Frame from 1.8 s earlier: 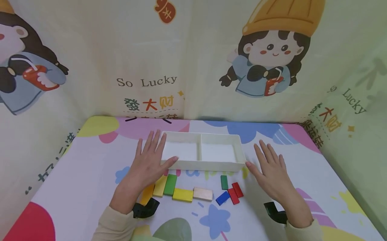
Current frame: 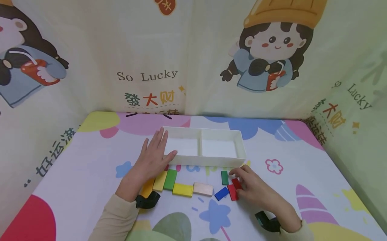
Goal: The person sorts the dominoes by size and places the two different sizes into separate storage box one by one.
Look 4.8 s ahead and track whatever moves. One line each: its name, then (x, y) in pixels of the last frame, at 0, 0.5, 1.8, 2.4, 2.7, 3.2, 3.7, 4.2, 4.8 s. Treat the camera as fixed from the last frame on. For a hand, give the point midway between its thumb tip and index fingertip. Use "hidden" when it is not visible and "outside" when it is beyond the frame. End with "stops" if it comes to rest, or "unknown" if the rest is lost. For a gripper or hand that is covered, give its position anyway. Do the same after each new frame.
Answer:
small red domino: (236, 183) (240, 181) (238, 172) (235, 158) (230, 152) (227, 147) (219, 142) (213, 140) (207, 143)
right hand: (234, 185) (237, 183) (238, 175) (235, 160) (230, 152) (226, 146) (218, 143) (211, 140) (205, 144)

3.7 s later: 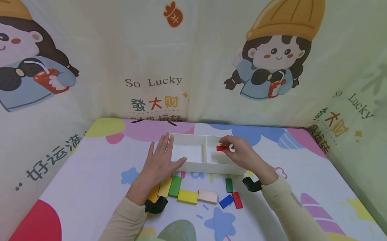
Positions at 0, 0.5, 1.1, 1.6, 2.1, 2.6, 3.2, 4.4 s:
small red domino: (223, 148) (217, 145) (211, 149) stops
right hand: (221, 149) (214, 146) (209, 150) (207, 149) (213, 148) (230, 160) (234, 183) (227, 192)

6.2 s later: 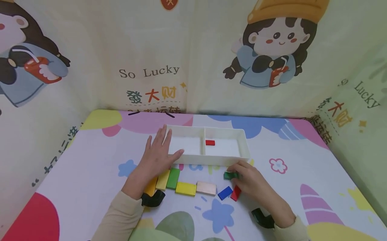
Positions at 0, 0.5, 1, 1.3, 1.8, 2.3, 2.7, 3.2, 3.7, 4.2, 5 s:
small dark green domino: (231, 175) (231, 171) (231, 158) (226, 150) (216, 147) (212, 148) stops
right hand: (231, 179) (231, 175) (232, 163) (226, 153) (216, 148) (213, 148) (212, 148) (214, 148) (210, 147) (210, 148) (231, 159)

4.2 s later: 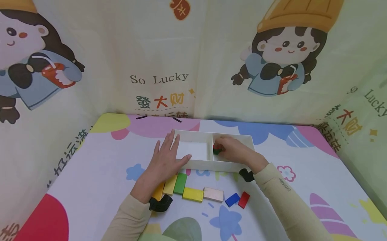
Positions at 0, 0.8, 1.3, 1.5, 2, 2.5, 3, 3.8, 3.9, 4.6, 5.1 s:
small red domino: (244, 199) (244, 199) (244, 199) (244, 199) (244, 201) (243, 200) (248, 187) (245, 185) (246, 185) (246, 184) (248, 179)
right hand: (218, 153) (239, 165) (245, 183) (245, 189) (242, 201) (239, 205) (245, 191) (243, 189) (243, 188) (244, 187) (246, 183)

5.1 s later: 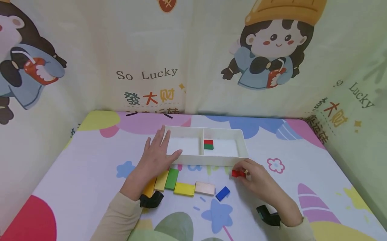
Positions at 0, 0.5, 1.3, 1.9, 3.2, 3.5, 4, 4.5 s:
small red domino: (238, 174) (238, 166) (227, 151) (220, 149) (208, 151) stops
right hand: (236, 178) (236, 170) (226, 154) (218, 151) (207, 152) (204, 151) (209, 148) (222, 151)

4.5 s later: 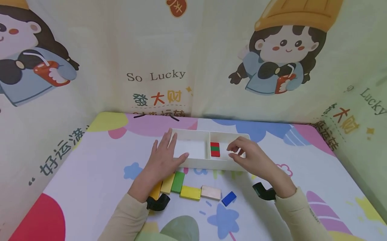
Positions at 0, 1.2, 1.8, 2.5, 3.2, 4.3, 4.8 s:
small blue domino: (229, 199) (229, 199) (228, 199) (227, 200) (233, 188) (233, 174) (232, 156)
right hand: (229, 156) (233, 187) (228, 199) (226, 204) (234, 193) (233, 177) (232, 160)

